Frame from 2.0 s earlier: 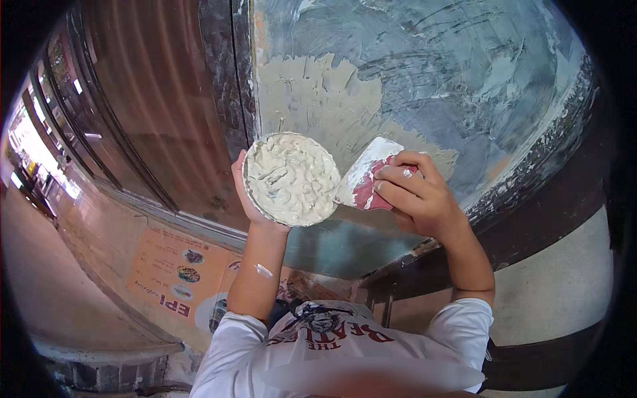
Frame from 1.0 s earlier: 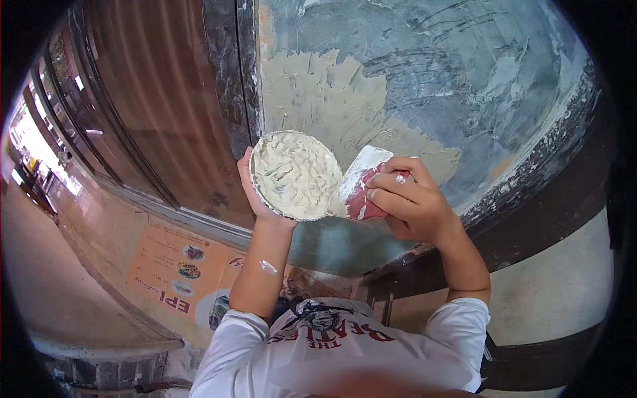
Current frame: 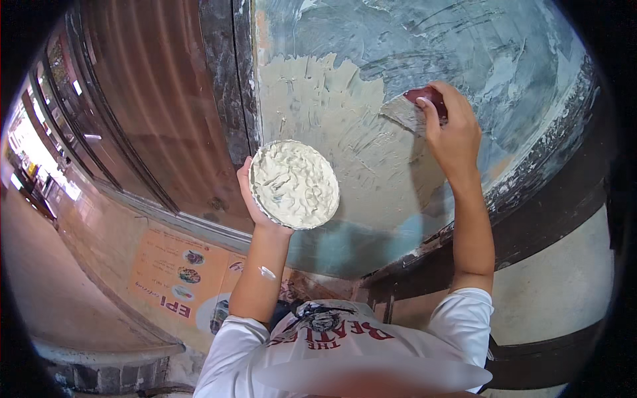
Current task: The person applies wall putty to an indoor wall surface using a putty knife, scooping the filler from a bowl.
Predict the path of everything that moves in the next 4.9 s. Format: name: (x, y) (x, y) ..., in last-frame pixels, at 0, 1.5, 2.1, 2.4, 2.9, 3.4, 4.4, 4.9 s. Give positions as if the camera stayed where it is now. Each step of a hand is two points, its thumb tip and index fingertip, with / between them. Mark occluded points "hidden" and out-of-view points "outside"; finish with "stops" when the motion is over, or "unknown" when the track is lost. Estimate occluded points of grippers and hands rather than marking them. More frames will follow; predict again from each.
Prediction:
red putty knife: (412, 108) (428, 86) (418, 107) (378, 182) (374, 190) (366, 194) (422, 108) (423, 111)
left hand: (246, 161)/(283, 144) (239, 165)/(274, 147) (242, 151)/(282, 135) (243, 148)/(284, 130) (246, 150)/(285, 133) (250, 150)/(290, 135) (239, 160)/(277, 140) (237, 161)/(273, 142)
right hand: (427, 99)/(434, 85) (443, 73)/(450, 63) (439, 105)/(444, 92) (395, 192)/(391, 184) (378, 213)/(380, 201) (377, 213)/(375, 205) (433, 101)/(442, 90) (435, 102)/(445, 92)

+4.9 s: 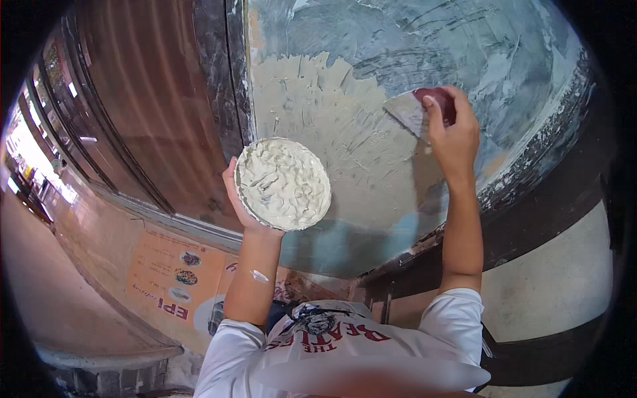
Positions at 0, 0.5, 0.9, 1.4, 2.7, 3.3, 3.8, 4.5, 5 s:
round bowl of putty: (283, 184) (284, 183) (281, 184) (281, 187) (292, 186) (295, 187) (296, 189) (298, 193) (318, 200)
red putty knife: (418, 108) (407, 118) (411, 116) (417, 105) (365, 192) (357, 195) (345, 196) (332, 188) (370, 163)
left hand: (231, 161)/(267, 141) (232, 161)/(269, 142) (230, 164)/(264, 144) (230, 165)/(264, 146) (242, 161)/(281, 143) (251, 160)/(290, 144) (255, 161)/(294, 146) (264, 166)/(305, 152) (277, 168)/(318, 157)
right hand: (430, 99)/(440, 89) (422, 107)/(431, 96) (423, 107)/(433, 96) (427, 96)/(438, 87) (382, 214)/(379, 207) (370, 225)/(368, 216) (359, 230)/(355, 222) (347, 215)/(344, 206) (388, 179)/(392, 168)

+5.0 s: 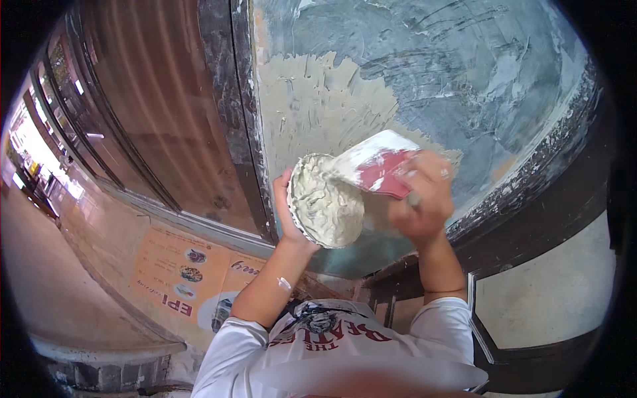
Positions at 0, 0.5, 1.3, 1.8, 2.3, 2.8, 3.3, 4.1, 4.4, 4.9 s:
round bowl of putty: (325, 201) (314, 192) (306, 191) (307, 191) (308, 192) (305, 190) (302, 192) (292, 192) (286, 193) (284, 194)
red putty knife: (378, 165) (429, 122) (428, 114) (423, 114) (424, 110) (426, 103) (438, 110) (425, 108) (423, 117) (419, 116)
left hand: (284, 169)/(326, 158) (268, 164)/(307, 149) (258, 165)/(297, 150) unknown
right hand: (396, 182)/(400, 171) (440, 116)/(448, 107) (442, 105)/(452, 96) (436, 105)/(447, 96) (435, 102)/(446, 93) (438, 95)/(450, 86) (451, 103)/(462, 96) (438, 99)/(450, 92) (437, 104)/(447, 98) (434, 105)/(447, 98)

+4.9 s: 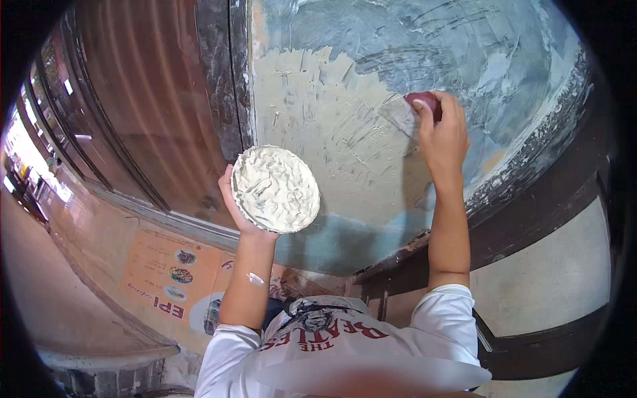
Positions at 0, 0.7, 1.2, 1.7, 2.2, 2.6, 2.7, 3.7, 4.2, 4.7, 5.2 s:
round bowl of putty: (276, 189) (283, 191) (281, 188) (274, 181) (258, 177) (272, 184) (274, 184) (263, 182) (262, 181) (259, 182) (266, 183)
red putty knife: (409, 110) (431, 105) (376, 177) (360, 175) (347, 176) (413, 150) (429, 140) (437, 110) (439, 114) (427, 118) (415, 117)
left hand: (226, 169)/(260, 151) (232, 167)/(268, 148) (223, 163)/(262, 141) (217, 154)/(256, 132) (208, 148)/(240, 128) (222, 153)/(257, 136) (223, 153)/(260, 137) (213, 157)/(245, 140) (212, 156)/(242, 138) (210, 157)/(243, 139) (215, 156)/(249, 138)
right hand: (423, 100)/(437, 93) (442, 96)/(449, 94) (393, 201)/(391, 192) (373, 209)/(366, 199) (356, 211)/(358, 198) (427, 157)/(437, 147) (439, 141)/(451, 134) (446, 101)/(455, 98) (448, 103)/(457, 99) (439, 105)/(449, 101) (435, 122)/(439, 111)

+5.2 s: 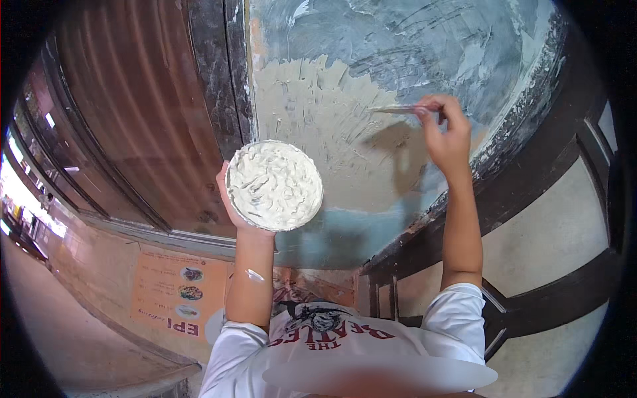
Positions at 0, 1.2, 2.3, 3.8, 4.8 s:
round bowl of putty: (275, 186) (278, 184) (289, 186) (289, 173) (295, 189)
red putty knife: (403, 109) (351, 170) (418, 129) (420, 105) (412, 114)
left hand: (222, 166)/(254, 146) (225, 161)/(260, 139) (239, 161)/(275, 142) (234, 156)/(265, 133) (242, 172)/(270, 152)
right hand: (421, 111)/(424, 101) (368, 196)/(360, 188) (425, 133)/(430, 123) (429, 100)/(433, 90) (423, 104)/(427, 94)

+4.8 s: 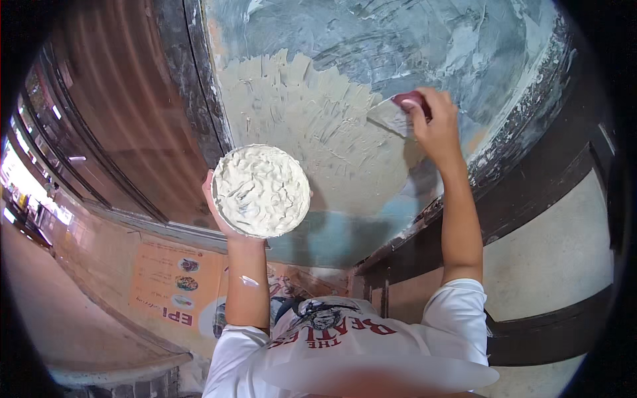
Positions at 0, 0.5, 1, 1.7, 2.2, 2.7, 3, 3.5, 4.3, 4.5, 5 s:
round bowl of putty: (261, 191) (263, 191) (261, 192) (285, 193) (284, 194) (283, 192) (286, 192) (283, 194) (283, 189) stops
red putty knife: (398, 111) (398, 109) (416, 96) (349, 167) (346, 176) (341, 183) (347, 183) (411, 121) (407, 111) (417, 101) (412, 109)
left hand: (209, 173)/(234, 153) (209, 174)/(236, 153) (209, 175)/(237, 154) (229, 163)/(266, 145) (230, 163)/(268, 146) (232, 162)/(268, 146) (237, 163)/(272, 149) (233, 167)/(269, 151) (233, 164)/(265, 148) (232, 165)/(263, 147) (229, 165)/(259, 148)
right hand: (411, 100)/(416, 89) (411, 99)/(417, 89) (428, 88)/(434, 80) (360, 200)/(354, 198) (354, 212)/(346, 212) (348, 222)/(340, 221) (359, 209)/(353, 209) (428, 113)/(431, 102) (423, 98)/(424, 85) (430, 90)/(433, 77) (428, 93)/(430, 80)

